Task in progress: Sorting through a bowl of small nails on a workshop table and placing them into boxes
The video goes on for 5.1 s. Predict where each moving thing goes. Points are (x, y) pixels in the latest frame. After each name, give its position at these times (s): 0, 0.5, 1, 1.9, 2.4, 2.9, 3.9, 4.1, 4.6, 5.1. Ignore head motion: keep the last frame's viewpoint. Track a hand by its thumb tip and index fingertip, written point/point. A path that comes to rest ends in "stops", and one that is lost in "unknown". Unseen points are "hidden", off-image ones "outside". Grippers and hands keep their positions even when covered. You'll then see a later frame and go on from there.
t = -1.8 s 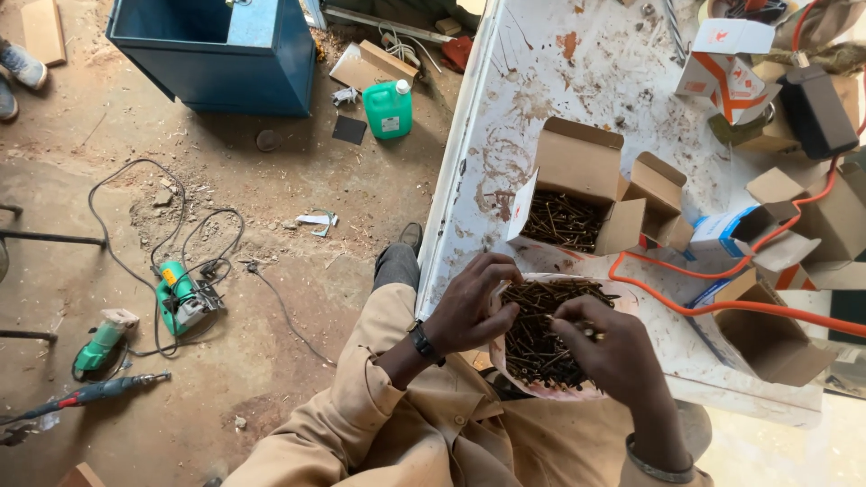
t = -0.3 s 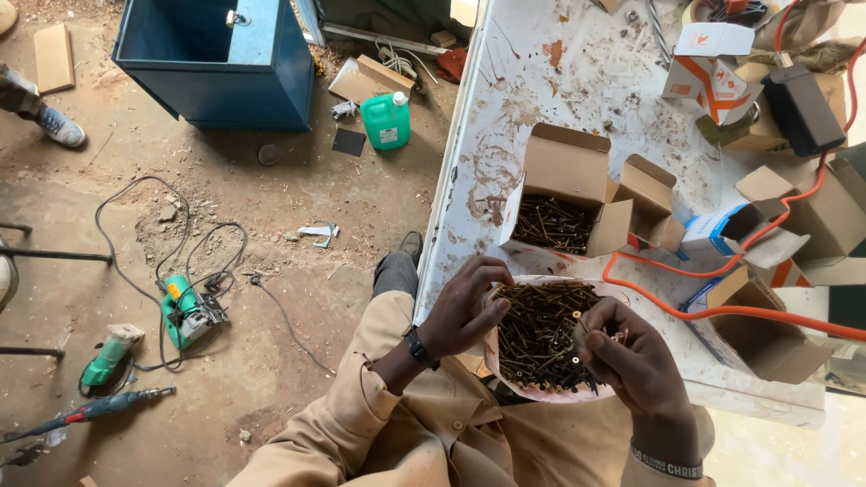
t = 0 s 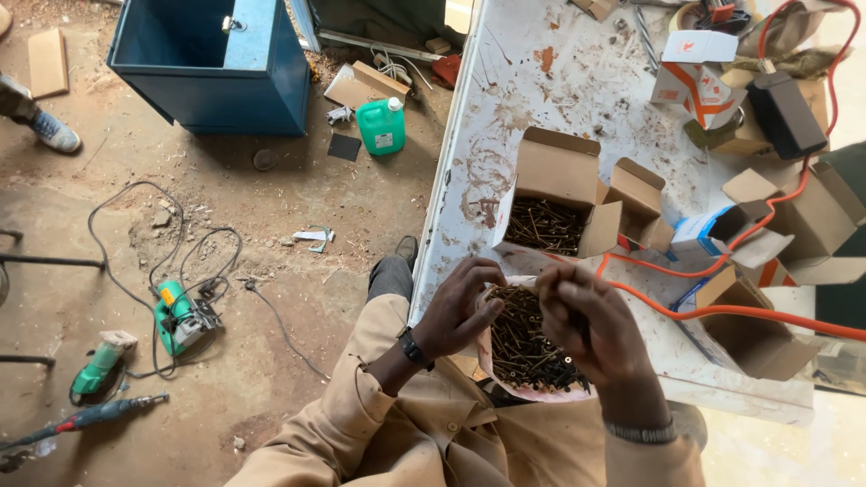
small bunch of brass screws: (568, 291) (550, 224) hidden hidden hidden hidden hidden hidden hidden hidden
right hand: (562, 287)/(541, 278) (552, 238)/(551, 206) (549, 234)/(550, 227) (549, 235)/(552, 218) (546, 217)/(549, 211) (538, 218)/(537, 205) (561, 212)/(553, 213) (559, 230)/(556, 230) (544, 217)/(542, 211) (556, 300)/(547, 290)

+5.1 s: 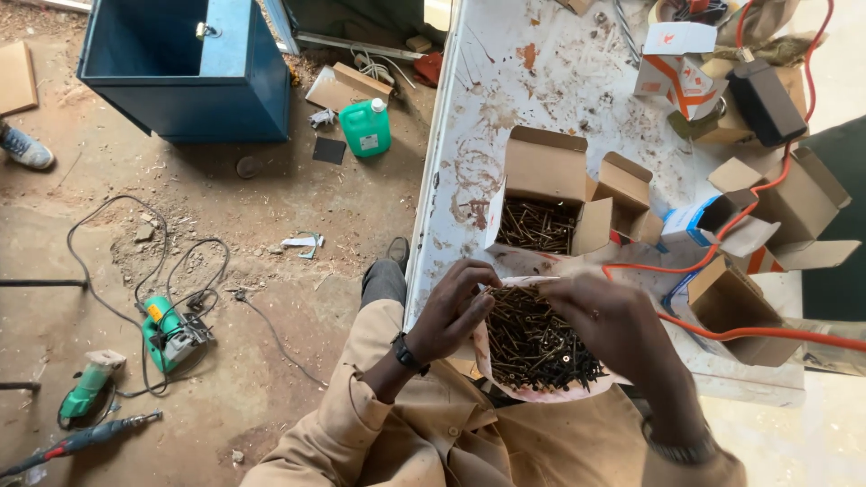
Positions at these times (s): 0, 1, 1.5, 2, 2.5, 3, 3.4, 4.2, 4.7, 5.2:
few brass screws: hidden (636, 333) hidden hidden hidden (630, 341) (602, 370) hidden hidden (557, 365)
right hand: (550, 300)/(541, 291) (646, 346)/(641, 319) (571, 326)/(583, 340) (586, 340)/(577, 315) (564, 342)/(578, 335) (626, 363)/(623, 359) (575, 341)/(568, 343) (551, 352)/(566, 332) (542, 352)/(560, 345) (567, 363)/(579, 366)

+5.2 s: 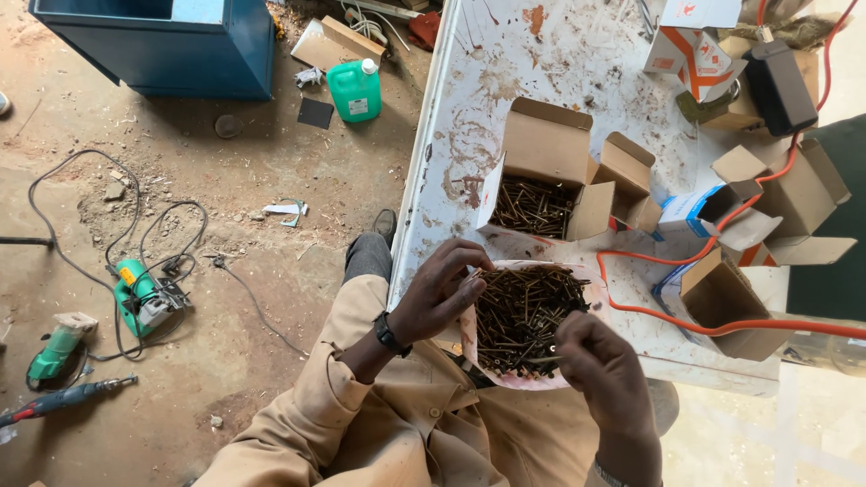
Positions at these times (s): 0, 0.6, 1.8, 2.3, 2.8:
few brass screws: (549, 357) (545, 305) hidden (544, 305) (584, 322)
right hand: (560, 355)/(572, 360) (520, 298)/(527, 293) (515, 325)/(527, 321) (545, 313)/(548, 311) (610, 326)/(594, 314)

